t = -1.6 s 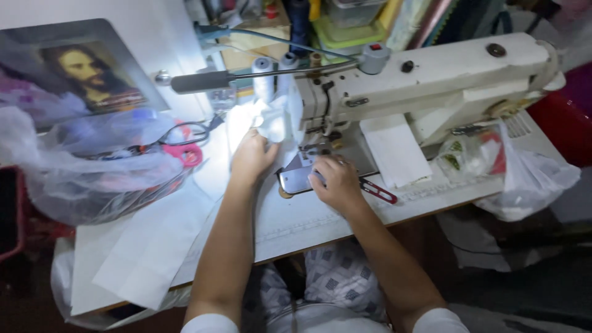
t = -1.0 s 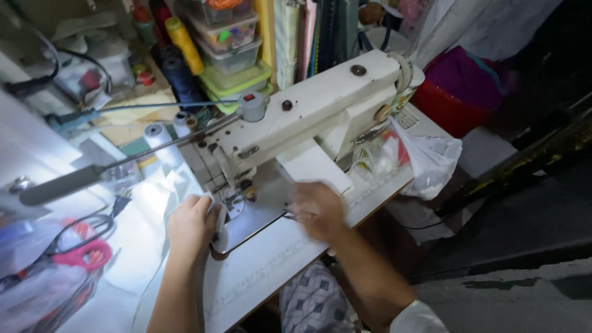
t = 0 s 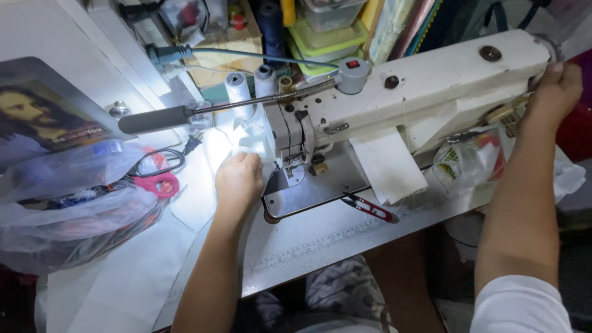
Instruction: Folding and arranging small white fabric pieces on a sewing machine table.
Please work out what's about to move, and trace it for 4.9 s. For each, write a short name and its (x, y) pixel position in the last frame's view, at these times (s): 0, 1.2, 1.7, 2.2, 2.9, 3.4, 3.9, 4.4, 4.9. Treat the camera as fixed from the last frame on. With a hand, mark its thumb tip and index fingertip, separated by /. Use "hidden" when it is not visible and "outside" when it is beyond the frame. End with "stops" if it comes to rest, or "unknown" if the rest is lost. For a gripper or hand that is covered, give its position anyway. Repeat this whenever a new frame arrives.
red thread snips: (370, 208) (346, 202) (251, 203) (295, 194) (352, 183) stops
white fabric piece: (239, 146) (232, 162) (210, 154) (218, 152) (240, 157) (236, 151) stops
left hand: (256, 165)/(252, 171) (233, 183)/(237, 175) (215, 182)/(216, 159) (220, 178)/(217, 162) (253, 177)/(247, 166) (266, 175)/(254, 160) (259, 172)/(248, 160) stops
right hand: (557, 64)/(552, 76) (353, 207)/(347, 200) (260, 199)/(266, 209) (303, 179)/(306, 167) (295, 161)/(299, 165) (311, 175)/(313, 181) (329, 171)/(337, 176) (293, 176)/(297, 178) (277, 197)/(280, 177)

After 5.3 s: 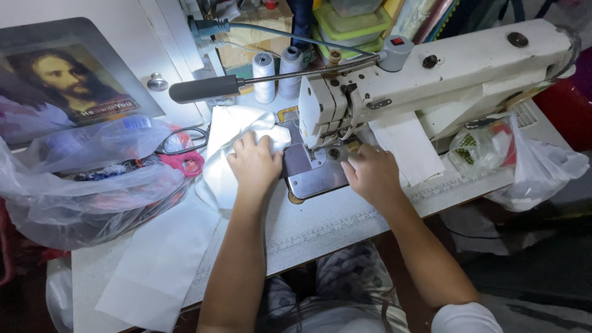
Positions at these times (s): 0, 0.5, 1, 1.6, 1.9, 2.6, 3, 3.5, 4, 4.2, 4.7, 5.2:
red thread snips: (374, 165) (374, 165) (374, 165) (374, 165) (374, 165) (374, 165) (358, 160) (279, 234) (233, 242) (233, 241) (277, 247) hidden
white fabric piece: (159, 265) (159, 265) (159, 265) (159, 265) (159, 265) (162, 267) (180, 270) (175, 272) (175, 276) (173, 277) (228, 267) (312, 218)
white fabric piece: (254, 130) (256, 130) (255, 131) (254, 135) (281, 185) stops
left hand: (278, 156)/(266, 141) (277, 157)/(266, 142) (277, 158)/(268, 142) (280, 150)/(283, 138) (214, 151)/(215, 144) (220, 280)/(194, 264) (228, 302)/(217, 275) (225, 300)/(219, 273) (224, 299)/(217, 272) (224, 298)/(215, 276) (209, 278)/(198, 275) (282, 212)/(282, 215)
right hand: (342, 164)/(353, 173) (328, 162)/(322, 154) (319, 174)/(316, 164) (351, 131)/(354, 122) (329, 158)/(329, 156) (296, 182)/(291, 172) (362, 164)/(362, 160) (284, 235)/(280, 227) (254, 236)/(253, 238) (257, 237)/(254, 239) (272, 243)/(258, 230) (352, 212)/(342, 203)

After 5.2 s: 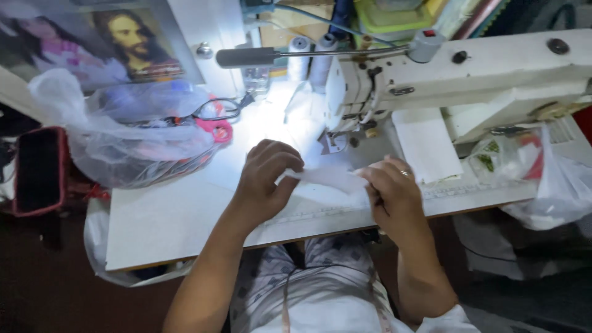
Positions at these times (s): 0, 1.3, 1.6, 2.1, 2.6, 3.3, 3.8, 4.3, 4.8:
red thread snips: hidden (374, 221) (379, 206) (370, 211) (384, 165) (284, 175) (269, 167) (267, 166) (307, 177)
white fabric piece: (326, 182) (357, 193) (360, 190) (354, 193) (369, 157) (372, 161) stops
white fabric piece: (250, 143) (250, 143) (250, 143) (250, 143) (238, 183) (225, 212) (221, 213) (221, 212) (252, 207)
left hand: (299, 171)/(300, 173) (366, 208)/(363, 166) (370, 208)/(378, 169) (354, 209)/(356, 171) (255, 215)/(243, 201) (261, 184)/(263, 187) (259, 184)/(267, 186) (259, 186)/(266, 188) (251, 176)/(251, 172)
right hand: (363, 186)/(355, 177) (380, 226)/(367, 197) (380, 209)/(373, 180) (366, 215)/(366, 189) (384, 168)/(387, 148) (295, 176)/(295, 171) (284, 165)/(283, 166) (281, 164)/(281, 166) (284, 180)/(284, 161)

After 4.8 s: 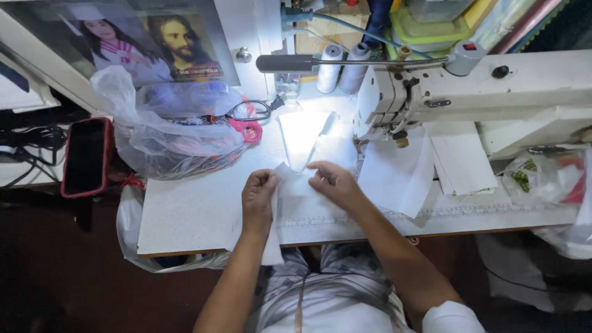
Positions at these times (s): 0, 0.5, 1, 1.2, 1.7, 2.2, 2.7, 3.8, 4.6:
red thread snips: (330, 184) (369, 200) (431, 234) (461, 245) (437, 245) (455, 226) (472, 208) (440, 206) (401, 184)
white fabric piece: (275, 208) (312, 221) (404, 237) (419, 244) (417, 254) (469, 291) (404, 199) (393, 194) (387, 178)
white fabric piece: (302, 136) (302, 136) (302, 136) (302, 136) (302, 136) (302, 136) (302, 136) (302, 136) (315, 136)
left hand: (276, 177)/(276, 174) (322, 201)/(321, 179) (410, 283)/(402, 222) (401, 247)/(417, 227) (414, 232)/(428, 237) (410, 221)/(422, 197) (393, 212)/(394, 188) (412, 217)/(414, 185) (343, 169)/(339, 161)
right hand: (307, 185)/(309, 166) (350, 197)/(351, 198) (418, 231)/(402, 236) (442, 234)/(414, 230) (419, 247)/(426, 230) (498, 290)/(493, 278) (446, 197)/(453, 183) (426, 202)/(450, 183) (404, 179)/(400, 165)

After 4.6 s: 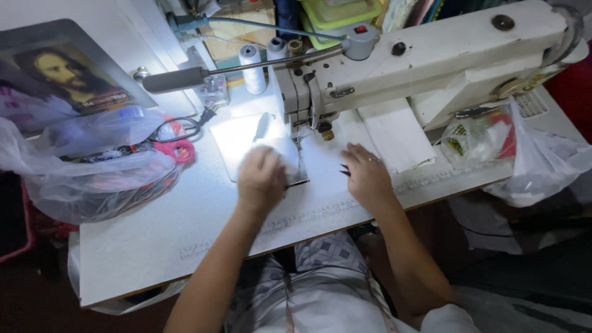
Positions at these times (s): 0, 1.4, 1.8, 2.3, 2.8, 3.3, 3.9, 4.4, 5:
red thread snips: (346, 170) (238, 169) (258, 174) (275, 197) (309, 236) (340, 207) (329, 211) hidden hidden
white fabric piece: (331, 166) (338, 155) (338, 155) (338, 155) (338, 155) (338, 155) (338, 155) (335, 154) (332, 168)
white fabric piece: (239, 143) (187, 215) (185, 225) (169, 243) (254, 268) (279, 210) (289, 222) (456, 232) (438, 218)
white fabric piece: (280, 153) (243, 169) stops
left hand: (286, 167)/(280, 159) (190, 225)/(187, 226) (170, 237)/(172, 237) (164, 250)/(165, 250) (240, 242)/(241, 238) (240, 211)/(229, 200) (260, 215)/(257, 209) (358, 202)/(359, 174) (357, 212)/(357, 187)
right hand: (347, 164)/(341, 152) (253, 168)/(252, 176) (265, 179)/(262, 176) (268, 210)/(272, 192) (291, 236)/(299, 237) (326, 203)/(331, 182) (318, 209)/(316, 204) (442, 213)/(432, 212) (411, 219)/(404, 222)

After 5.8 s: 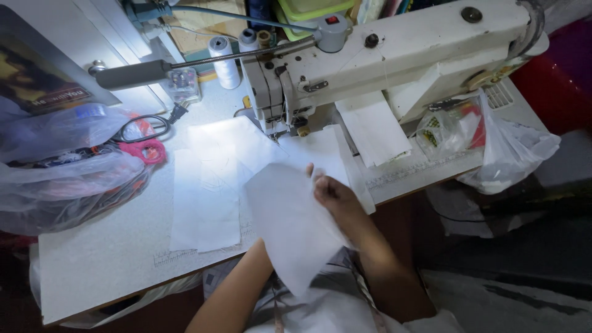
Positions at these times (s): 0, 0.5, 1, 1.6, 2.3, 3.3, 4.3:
red thread snips: hidden (322, 208) (365, 179) (358, 163) (362, 172) hidden (373, 179)
white fabric piece: (294, 222) (294, 221) (318, 190) (320, 187) (319, 188) (308, 172) (308, 172)
white fabric piece: (220, 176) (220, 176) (220, 176) (220, 176) (220, 176) (206, 194) (294, 193)
left hand: (303, 215)/(303, 211) (307, 216)/(304, 216) (313, 213)/(307, 218) (306, 184)/(298, 192) (344, 188)/(336, 154) (228, 195)/(224, 190) (269, 177)/(272, 177)
right hand: (315, 192)/(316, 200) (326, 211)/(323, 204) (360, 177)/(362, 177) (357, 160)/(361, 166) (355, 166)/(356, 152) (287, 187)/(277, 174) (355, 176)/(351, 166)

